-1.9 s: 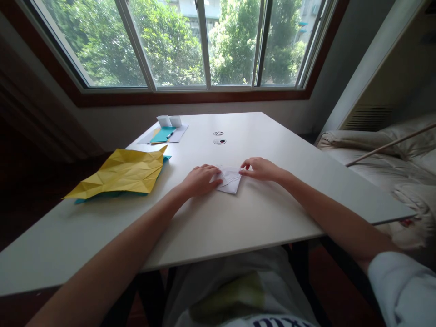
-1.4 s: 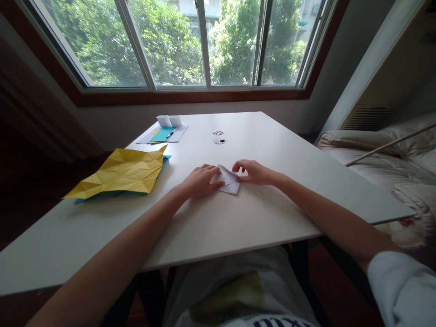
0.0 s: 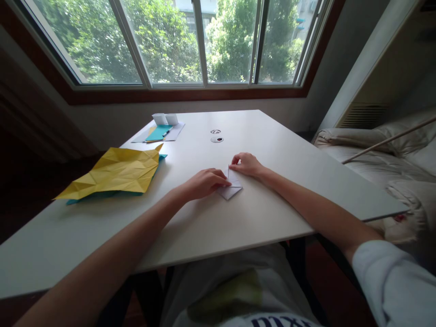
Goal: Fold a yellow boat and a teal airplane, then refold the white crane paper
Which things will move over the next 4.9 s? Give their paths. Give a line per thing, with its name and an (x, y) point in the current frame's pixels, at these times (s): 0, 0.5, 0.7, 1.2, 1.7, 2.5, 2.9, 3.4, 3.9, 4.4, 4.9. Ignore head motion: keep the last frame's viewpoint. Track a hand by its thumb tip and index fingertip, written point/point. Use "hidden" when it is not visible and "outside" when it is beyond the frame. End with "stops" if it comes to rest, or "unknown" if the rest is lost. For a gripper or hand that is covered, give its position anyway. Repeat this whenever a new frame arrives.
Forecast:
white origami crane paper: (230, 184) (230, 184) (230, 184) (230, 184) (230, 183) (221, 176) (220, 174) stops
left hand: (221, 183)/(232, 186) (221, 183)/(232, 186) (221, 183)/(232, 186) (222, 183)/(232, 186) (222, 184)/(232, 185) (215, 183)/(216, 181) (217, 184)/(217, 181) (217, 174)/(214, 179) (217, 175)/(214, 176) (220, 176)/(216, 176) (216, 178)/(218, 175)
right hand: (230, 166)/(232, 166) (229, 163)/(232, 163) (228, 161)/(231, 163) (227, 164)/(232, 164) (228, 161)/(231, 163) (231, 185)/(225, 178) (229, 176)/(226, 178) (228, 172)/(228, 173) (228, 174)/(224, 175) (222, 176)/(225, 175) (227, 177)/(223, 176)

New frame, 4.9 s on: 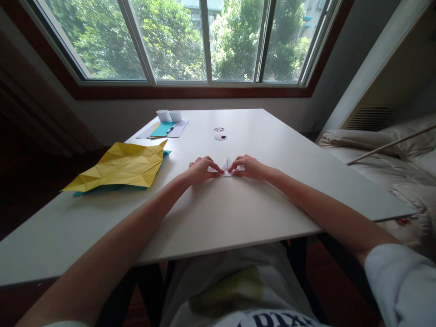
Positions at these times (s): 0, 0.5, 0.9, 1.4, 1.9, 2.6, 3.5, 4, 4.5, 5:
left hand: (221, 175)/(223, 172) (218, 175)/(223, 172) (218, 175)/(223, 172) (219, 175)/(225, 172) (217, 172)/(224, 169) (220, 175)/(224, 172) (227, 179)/(231, 172) (227, 182)/(232, 171) (219, 179)/(215, 176) (216, 176)/(217, 171)
right hand: (232, 174)/(228, 172) (238, 174)/(228, 172) (238, 175)/(228, 171) (239, 173)/(229, 165) (239, 169)/(235, 170) (239, 171)/(241, 172) (238, 167)/(233, 157) (239, 164)/(237, 168) (245, 169)/(237, 169) (242, 174)/(238, 167)

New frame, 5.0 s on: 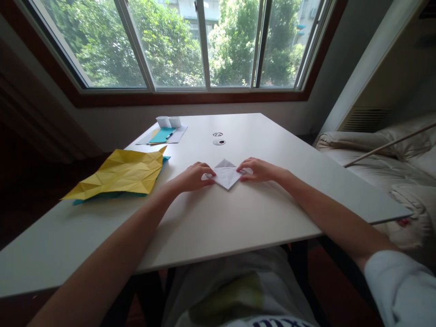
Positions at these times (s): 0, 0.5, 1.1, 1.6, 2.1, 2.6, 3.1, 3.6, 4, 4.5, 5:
left hand: (215, 182)/(216, 177) (215, 183)/(216, 178) (215, 183)/(217, 178) (215, 182)/(217, 178) (215, 183)/(217, 178) (217, 180)/(214, 180) (216, 177)/(217, 176) (217, 173)/(213, 179) (215, 173)/(211, 178) (213, 171)/(208, 177) (212, 171)/(207, 177)
right hand: (241, 180)/(237, 173) (240, 178)/(237, 173) (240, 178)/(235, 179) (240, 178)/(236, 180) (238, 175)/(237, 178) (237, 164)/(235, 166) (236, 171)/(238, 174) (236, 169)/(240, 173) (237, 167)/(241, 172) (240, 163)/(238, 166) (244, 170)/(241, 168)

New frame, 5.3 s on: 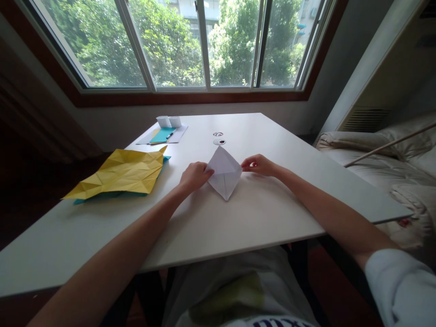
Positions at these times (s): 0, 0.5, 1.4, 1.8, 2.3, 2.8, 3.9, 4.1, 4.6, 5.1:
left hand: (213, 171)/(207, 178) (213, 171)/(209, 177) (218, 173)/(214, 178) (218, 173)/(213, 179) (219, 173)/(215, 179) (217, 164)/(213, 176) (218, 175)/(220, 173) (220, 175)/(220, 173) (225, 177)/(222, 175) (226, 178)/(220, 178)
right hand: (242, 170)/(241, 170) (238, 174)/(236, 172) (236, 175)/(239, 175) (236, 173)/(239, 175) (234, 166)/(235, 168) (235, 170)/(237, 172) stops

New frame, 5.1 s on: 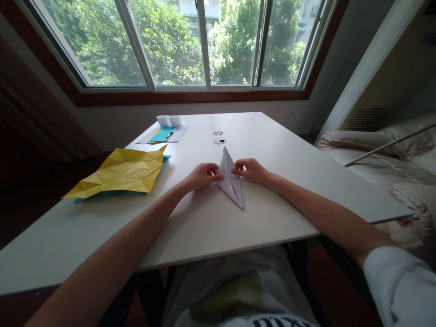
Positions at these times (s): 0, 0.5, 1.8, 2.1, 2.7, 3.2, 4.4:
left hand: (225, 178)/(220, 177) (223, 178)/(217, 177) (220, 180)/(222, 171) (220, 181)/(223, 174) (225, 182)/(227, 178) (229, 187)/(227, 173) (230, 196)/(238, 181)
right hand: (233, 171)/(235, 172) (232, 172)/(235, 173) (235, 171)/(232, 165) (234, 174)/(232, 174) (232, 180)/(229, 177) (231, 182)/(228, 174) (234, 182)/(227, 166)

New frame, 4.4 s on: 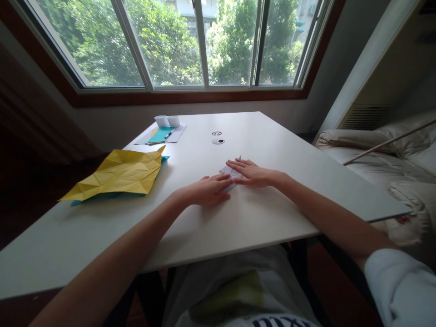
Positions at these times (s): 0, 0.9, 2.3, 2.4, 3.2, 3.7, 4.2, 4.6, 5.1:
white origami crane paper: (230, 176) (231, 178) (225, 179) (225, 179) (222, 177) (219, 169) (221, 165) (223, 165) (223, 172)
left hand: (229, 197)/(236, 181) (229, 197)/(235, 182) (222, 176)/(216, 176) (220, 174)/(215, 175) (217, 167)/(213, 162) (211, 153)/(212, 151) (203, 149)/(206, 147) (213, 159)/(210, 157) (218, 173)/(214, 160)

